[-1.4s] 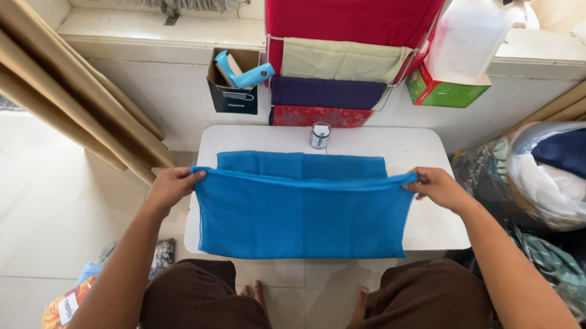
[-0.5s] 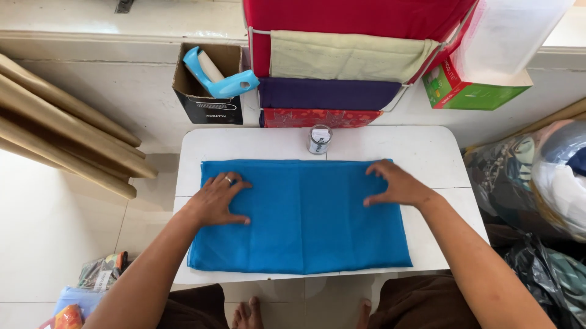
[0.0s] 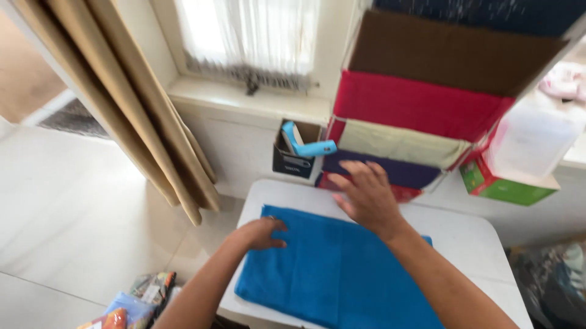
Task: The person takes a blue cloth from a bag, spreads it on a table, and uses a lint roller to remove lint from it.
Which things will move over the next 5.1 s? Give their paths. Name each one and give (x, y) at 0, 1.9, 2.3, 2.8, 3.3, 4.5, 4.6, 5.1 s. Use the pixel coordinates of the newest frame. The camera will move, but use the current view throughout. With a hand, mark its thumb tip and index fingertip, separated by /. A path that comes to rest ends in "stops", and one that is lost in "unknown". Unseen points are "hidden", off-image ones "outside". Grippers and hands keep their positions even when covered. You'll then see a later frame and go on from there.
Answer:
blue-handled lint roller: (304, 143) (373, 240) (274, 218) (329, 228) (442, 256) (424, 247) (425, 243) outside
left hand: (282, 246)/(283, 232) outside (276, 282)/(280, 273) (277, 287)/(279, 265) (285, 284)/(280, 259) (288, 279)/(285, 258) (285, 280)/(282, 258) (294, 291)/(293, 264)
right hand: (334, 195)/(332, 176) (385, 242)/(385, 232) (287, 218)/(285, 212) (345, 231)/(343, 224) (459, 262)/(458, 250) (427, 264)/(440, 266) (429, 261)/(440, 261) outside

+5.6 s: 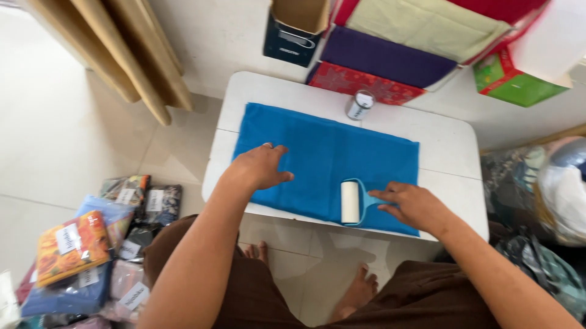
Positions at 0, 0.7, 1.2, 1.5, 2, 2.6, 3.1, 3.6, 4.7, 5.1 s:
blue-handled lint roller: (358, 201) (239, 186) (402, 199) (439, 186) (296, 152) (305, 149) (424, 195) (406, 190) (305, 144) (247, 116)
left hand: (288, 177)/(283, 152) (261, 146)/(254, 129) (295, 195)/(284, 186) (300, 198)/(290, 190) (263, 156)/(256, 141) (254, 184)/(253, 181) (288, 182)/(281, 162) (288, 191)/(285, 171) (238, 115)/(232, 110) (209, 124)/(208, 120)
right hand: (381, 208)/(372, 196) (259, 189)/(250, 176) (429, 212)/(416, 195) (463, 197)/(451, 182) (318, 159)/(309, 145) (326, 158)/(321, 145) (448, 211)/(444, 196) (419, 202)/(428, 204) (326, 153)/(320, 139) (268, 122)/(262, 109)

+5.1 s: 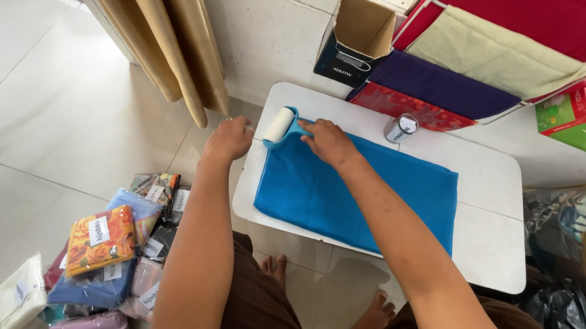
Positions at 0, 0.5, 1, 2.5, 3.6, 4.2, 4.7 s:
blue-handled lint roller: (286, 127) (393, 177) (480, 230) (451, 236) (268, 202) (433, 244) (481, 256)
left hand: (250, 131)/(248, 127) (263, 140)/(257, 135) (274, 145)/(261, 138) (280, 145)/(268, 136) (274, 148)/(265, 139) (289, 207)/(282, 199) (301, 207)/(291, 201)
right hand: (305, 136)/(301, 122) (419, 191)/(412, 175) (508, 249)/(501, 231) (478, 254)/(470, 234) (289, 210)/(277, 193) (464, 261)/(451, 242) (492, 276)/(502, 269)

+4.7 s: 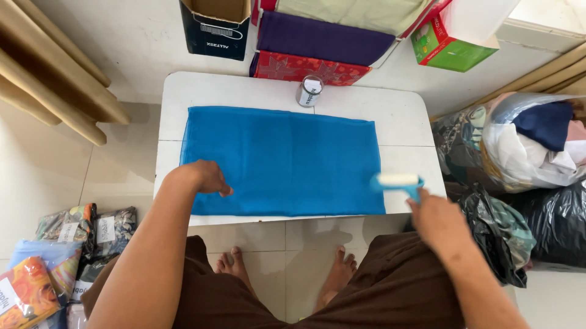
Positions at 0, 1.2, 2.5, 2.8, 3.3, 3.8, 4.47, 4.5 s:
blue-handled lint roller: (401, 186) (391, 213) (246, 126) (184, 112) (266, 181) (160, 195) (365, 202) (371, 206)
left hand: (230, 193)/(220, 190) (232, 171)/(224, 166) (173, 137)/(164, 134) (157, 130)/(151, 126) (169, 135)/(163, 131) (161, 126)/(154, 117) (230, 183)/(210, 187) (231, 183)/(211, 185)
right hand: (411, 200)/(420, 191) (403, 221)/(408, 214) (273, 130)/(263, 119) (214, 119)/(204, 106) (292, 176)/(279, 167) (193, 192)/(176, 181) (386, 216)/(387, 204) (391, 219)/(392, 207)

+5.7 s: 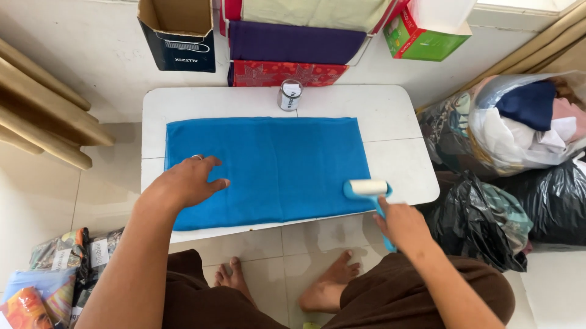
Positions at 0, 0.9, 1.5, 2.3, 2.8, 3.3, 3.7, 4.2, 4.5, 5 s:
blue-handled lint roller: (371, 193) (303, 118) (304, 143) (164, 125) (322, 153) (353, 156) (241, 170) (168, 172) (222, 172) (350, 172)
left hand: (221, 183)/(216, 166) (203, 200)/(206, 177) (165, 183)/(169, 164) (134, 173)/(131, 159) (173, 198)/(174, 169) (162, 196)/(161, 168) (117, 192)/(124, 167) (125, 179)/(132, 161) (177, 189)/(177, 172) (186, 192)/(184, 177)
right hand: (378, 215)/(381, 201) (312, 127)/(321, 123) (323, 140)/(324, 135) (182, 128)/(190, 120) (338, 151)/(346, 149) (365, 160)/(378, 149) (255, 173)/(267, 164) (183, 173)/(193, 164) (236, 172)/(244, 168) (365, 173)/(386, 177)

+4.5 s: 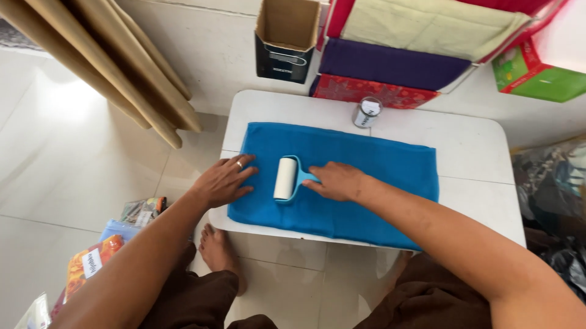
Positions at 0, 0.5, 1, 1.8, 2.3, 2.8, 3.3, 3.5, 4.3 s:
blue-handled lint roller: (293, 178) (425, 203) (431, 217) (253, 205) (277, 207) (430, 221) (433, 214) (386, 217) (247, 205)
left hand: (250, 185)/(252, 170) (257, 190)/(256, 175) (249, 184)/(253, 165) (231, 164)/(236, 154) (251, 185)/(261, 171) (260, 194)/(264, 177) (260, 188)/(264, 171) (252, 181)/(256, 173) (233, 168)/(242, 162)
right hand: (307, 181)/(314, 177) (444, 208)/(468, 217) (444, 221)/(464, 208) (259, 210)/(279, 203) (284, 211)/(305, 211) (442, 226)/(472, 235) (451, 217)/(467, 214) (399, 218)/(418, 223) (258, 209)/(278, 210)

